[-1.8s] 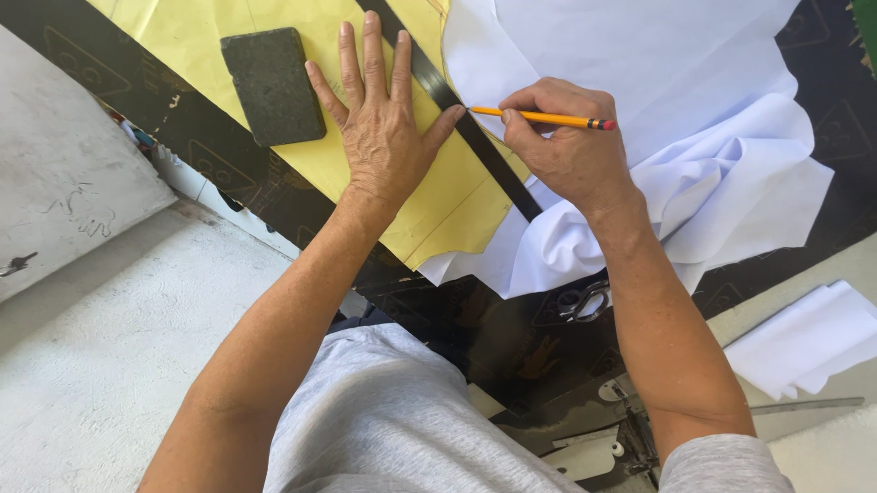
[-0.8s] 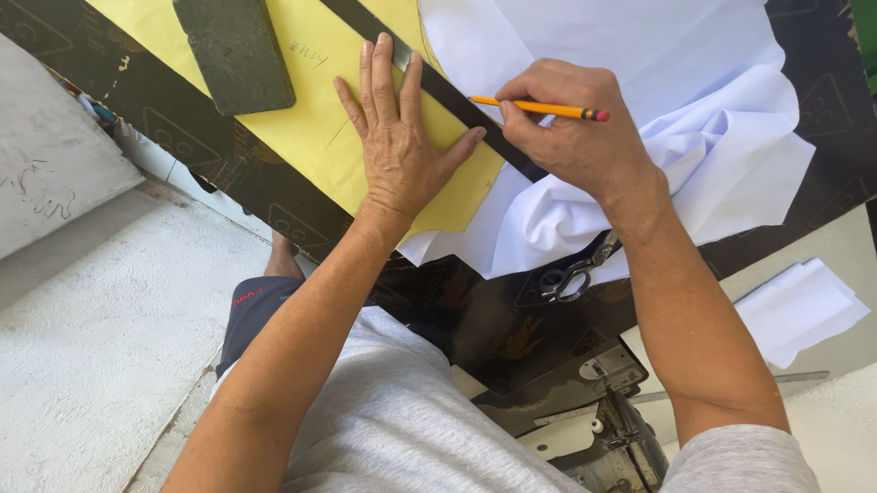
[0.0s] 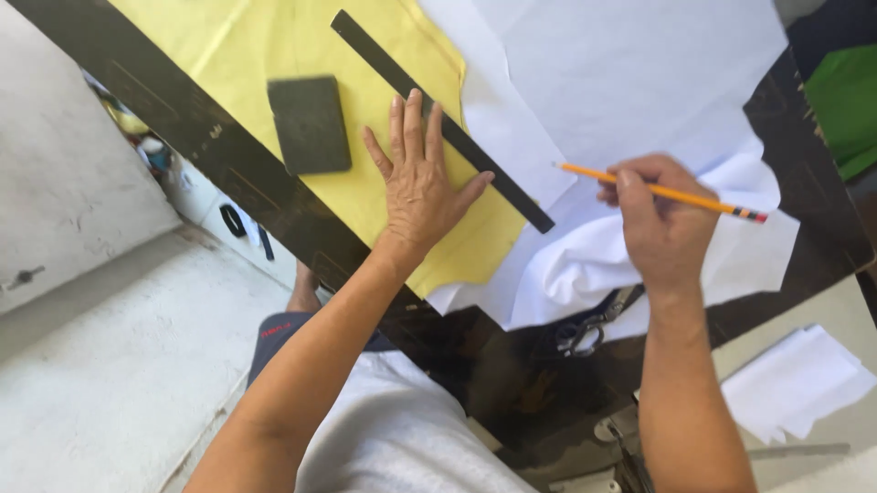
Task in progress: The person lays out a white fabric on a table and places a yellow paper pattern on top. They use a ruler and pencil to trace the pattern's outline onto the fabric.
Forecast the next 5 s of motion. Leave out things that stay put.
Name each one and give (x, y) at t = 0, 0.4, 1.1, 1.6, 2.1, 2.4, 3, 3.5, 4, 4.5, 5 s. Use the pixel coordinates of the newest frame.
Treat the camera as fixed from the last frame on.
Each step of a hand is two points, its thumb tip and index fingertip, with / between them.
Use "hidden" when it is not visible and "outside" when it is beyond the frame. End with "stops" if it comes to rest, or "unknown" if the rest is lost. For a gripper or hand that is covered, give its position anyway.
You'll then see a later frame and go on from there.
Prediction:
black ruler: (443, 120) (404, 16) (388, 4) outside (391, 3) (399, 11) (397, 11) outside outside outside outside
orange pencil: (662, 192) (597, 163) outside outside outside outside (557, 14) outside outside outside outside
left hand: (491, 171)/(436, 106) (430, 46)/outside (436, 46)/outside (433, 50)/outside (436, 45)/outside (439, 47)/outside (441, 51)/outside (438, 50)/outside outside outside outside
right hand: (626, 170)/(613, 176) (578, 149)/(569, 139) outside outside outside outside (518, 25)/(508, 31) outside outside outside outside

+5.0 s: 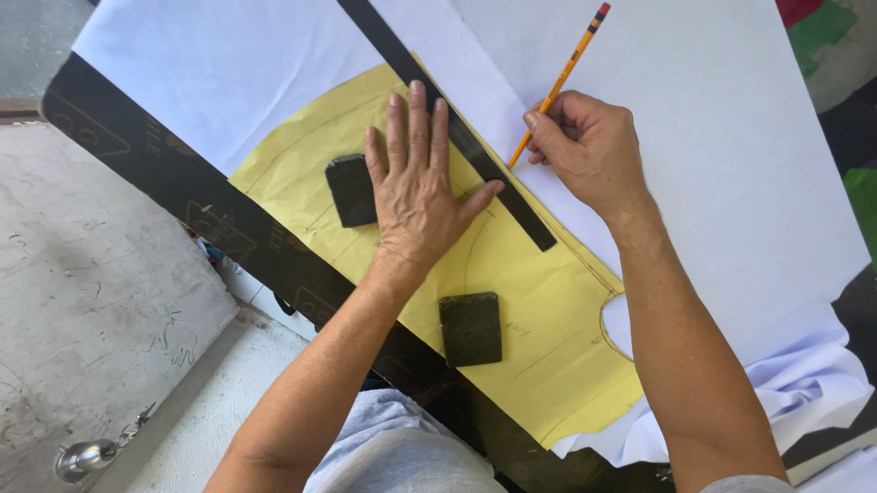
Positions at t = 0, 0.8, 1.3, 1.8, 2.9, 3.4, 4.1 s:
black ruler: (447, 120) (453, 121) (453, 98) (354, 10) outside stops
orange pencil: (559, 85) outside (651, 401) (440, 312) (435, 145) (383, 148) (346, 166)
left hand: (506, 182)/(439, 99) (492, 182)/(435, 102) (408, 87)/(402, 74) (234, 50)/(234, 36) (321, 95)/(340, 72) (395, 75)/(427, 30) (359, 85)/(419, 44)
right hand: (528, 117)/(529, 134) outside (627, 390)/(619, 378) (419, 275)/(431, 276) (429, 80)/(440, 75) (365, 88)/(371, 81) (320, 113)/(326, 104)

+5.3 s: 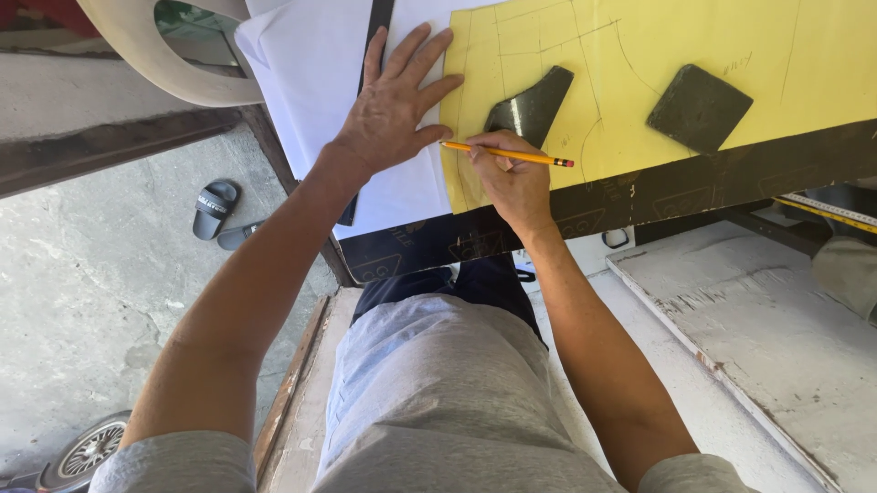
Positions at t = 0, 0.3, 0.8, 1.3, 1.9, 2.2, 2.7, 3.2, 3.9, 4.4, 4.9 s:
black ruler: (366, 90) (366, 90) (366, 90) (366, 90) (366, 90) (366, 90) (374, 51) (313, 60) outside outside outside
orange pencil: (507, 153) (508, 155) (515, 182) (511, 187) (511, 201) (517, 211) (591, 242) (830, 264) outside outside outside
left hand: (449, 135)/(460, 79) (450, 134)/(460, 79) (455, 168)/(464, 119) (457, 166)/(462, 120) (452, 190)/(462, 118) (454, 189)/(464, 119) (453, 160)/(447, 109) (344, 116)/(328, 103) outside outside (766, 39)/(783, 15)
right hand: (472, 148)/(466, 145) (472, 151)/(465, 151) (481, 178)/(473, 179) (478, 185)/(471, 185) (479, 199)/(471, 199) (484, 214)/(476, 214) (561, 243)/(547, 250) (805, 259)/(787, 254) outside outside outside

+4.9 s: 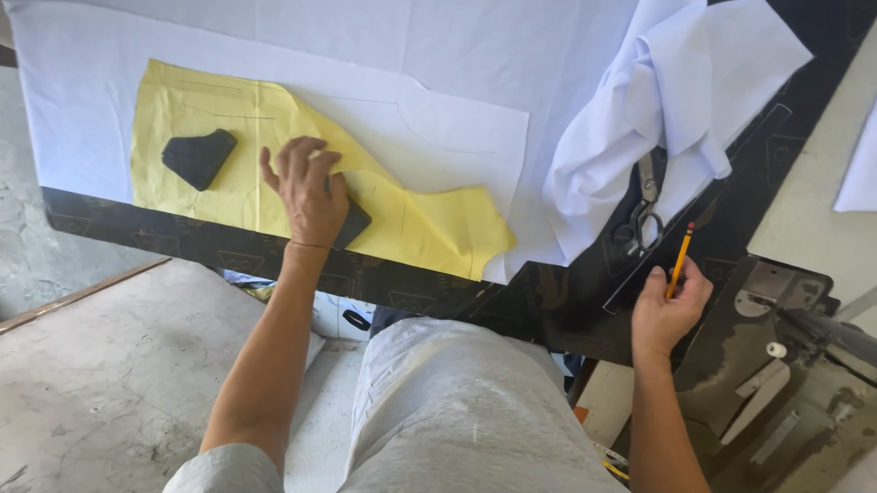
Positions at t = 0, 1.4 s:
orange pencil: (680, 263) (703, 277)
left hand: (332, 172)/(339, 160) (498, 191)/(530, 191)
right hand: (659, 270)/(682, 259) (639, 241)/(656, 229)

